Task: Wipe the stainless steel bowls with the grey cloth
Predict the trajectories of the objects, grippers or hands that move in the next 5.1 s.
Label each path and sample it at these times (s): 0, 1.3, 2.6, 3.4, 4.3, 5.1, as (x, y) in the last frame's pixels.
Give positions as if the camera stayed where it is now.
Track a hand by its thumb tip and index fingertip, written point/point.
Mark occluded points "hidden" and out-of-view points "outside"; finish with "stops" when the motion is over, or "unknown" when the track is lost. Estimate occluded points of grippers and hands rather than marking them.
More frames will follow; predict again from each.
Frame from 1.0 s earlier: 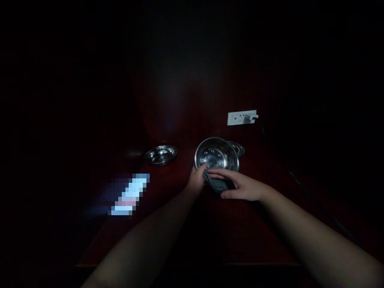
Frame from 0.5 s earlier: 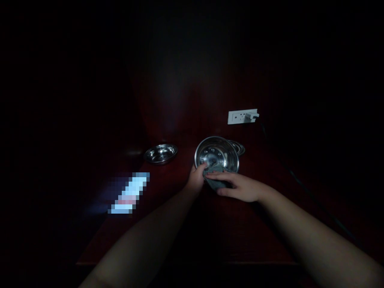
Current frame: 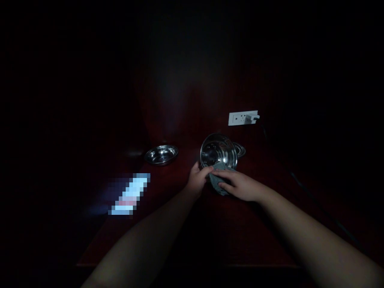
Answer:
grey cloth: (220, 180) (218, 189) (228, 191) (227, 191) (219, 188) (213, 182)
left hand: (213, 167)/(210, 162) (214, 174)/(217, 169) (216, 174)/(217, 166) (219, 171)/(216, 164) (218, 172)/(217, 166) (207, 166)/(206, 163)
right hand: (219, 185)/(209, 173) (217, 193)/(210, 176) (218, 178)/(223, 179) (219, 178)/(221, 178) (217, 187)/(211, 176) (219, 184)/(208, 171)

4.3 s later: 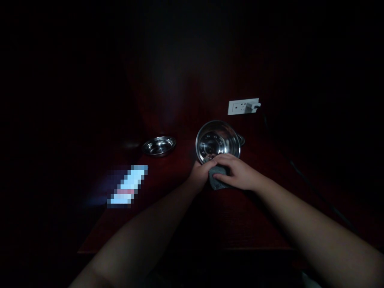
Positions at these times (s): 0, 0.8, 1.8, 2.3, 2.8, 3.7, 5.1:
deep stainless steel bowl: (218, 145) (211, 142) (205, 141) (207, 142) (207, 142) (207, 144) (222, 151)
grey cloth: (218, 178) (211, 172) (213, 166) (214, 167) (214, 166) (220, 158) (235, 146)
left hand: (217, 162)/(216, 156) (205, 157)/(204, 153) (205, 159)/(204, 153) (207, 160)/(206, 153) (207, 159)/(205, 151) (214, 164)/(207, 151) (222, 173)/(224, 155)
right hand: (216, 176)/(210, 166) (217, 173)/(206, 162) (221, 165)/(215, 160) (220, 169)/(212, 161) (221, 167)/(212, 160) (227, 156)/(231, 155) (232, 155)/(245, 145)

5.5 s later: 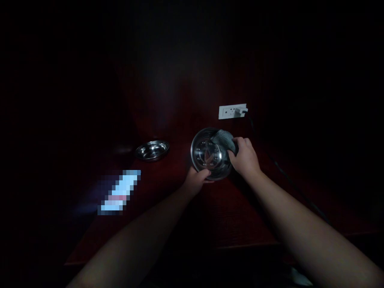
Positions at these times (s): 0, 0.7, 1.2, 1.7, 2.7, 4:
deep stainless steel bowl: (211, 154) (208, 153) (206, 154) (203, 149) (205, 151) (209, 154)
grey cloth: (225, 141) (207, 167) (206, 170) (202, 168) (206, 165) (208, 172)
left hand: (211, 172)/(209, 160) (202, 160)/(200, 157) (198, 158)/(197, 157) (199, 159)/(192, 153) (198, 159)/(195, 154) (199, 159)/(200, 157)
right hand: (230, 150)/(231, 142) (217, 170)/(204, 165) (216, 175)/(202, 172) (210, 185)/(197, 164) (217, 174)/(203, 166) (206, 177)/(200, 175)

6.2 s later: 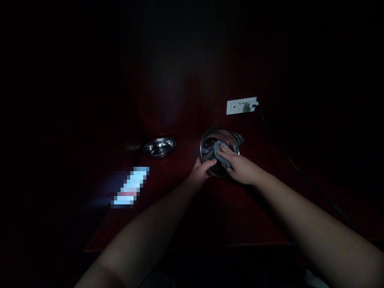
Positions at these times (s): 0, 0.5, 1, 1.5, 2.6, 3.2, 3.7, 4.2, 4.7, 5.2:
grey cloth: (221, 154) (220, 155) (214, 165) stops
left hand: (216, 161)/(211, 150) (212, 163)/(209, 151) (207, 157)/(209, 152) (211, 158)/(208, 151) (205, 157)/(204, 153) stops
right hand: (228, 168)/(214, 151) (225, 167)/(215, 153) (226, 172)/(210, 167) (219, 177)/(220, 170) (220, 172)/(214, 170) (219, 173)/(211, 169) stops

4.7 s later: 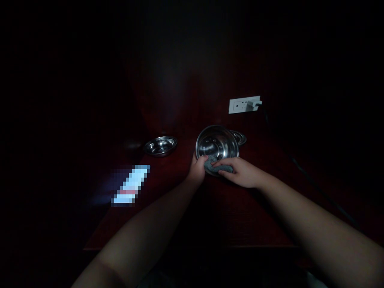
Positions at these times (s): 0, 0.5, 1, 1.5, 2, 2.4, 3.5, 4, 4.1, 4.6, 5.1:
right hand: (220, 172)/(211, 167) (220, 173)/(211, 168) (220, 173)/(211, 169) (219, 172)/(211, 168) (219, 171)/(211, 168) (219, 171)/(211, 168) (219, 171)/(210, 168) (219, 171)/(210, 168) (219, 171)/(210, 168) (219, 169)/(210, 163) (220, 167)/(211, 157)

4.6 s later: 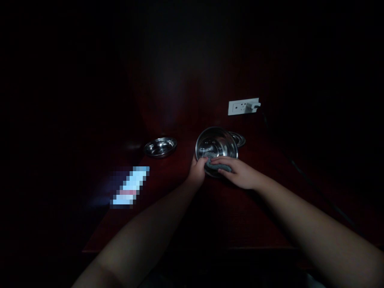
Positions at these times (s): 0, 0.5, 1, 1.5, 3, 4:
deep stainless steel bowl: (217, 150) (217, 152) (226, 156) (227, 156) (228, 155) (217, 148)
grey cloth: (217, 167) (219, 163) (219, 153) (221, 167) (216, 156) (217, 165)
left hand: (207, 157)/(206, 154) (208, 158)/(208, 153) (215, 161)/(214, 154) (216, 159)/(215, 152) (216, 159)/(215, 153) (209, 152)/(205, 148)
right hand: (219, 171)/(210, 165) (220, 169)/(211, 159) (221, 164)/(214, 150) (219, 171)/(207, 160) (221, 167)/(211, 149) (224, 170)/(209, 156)

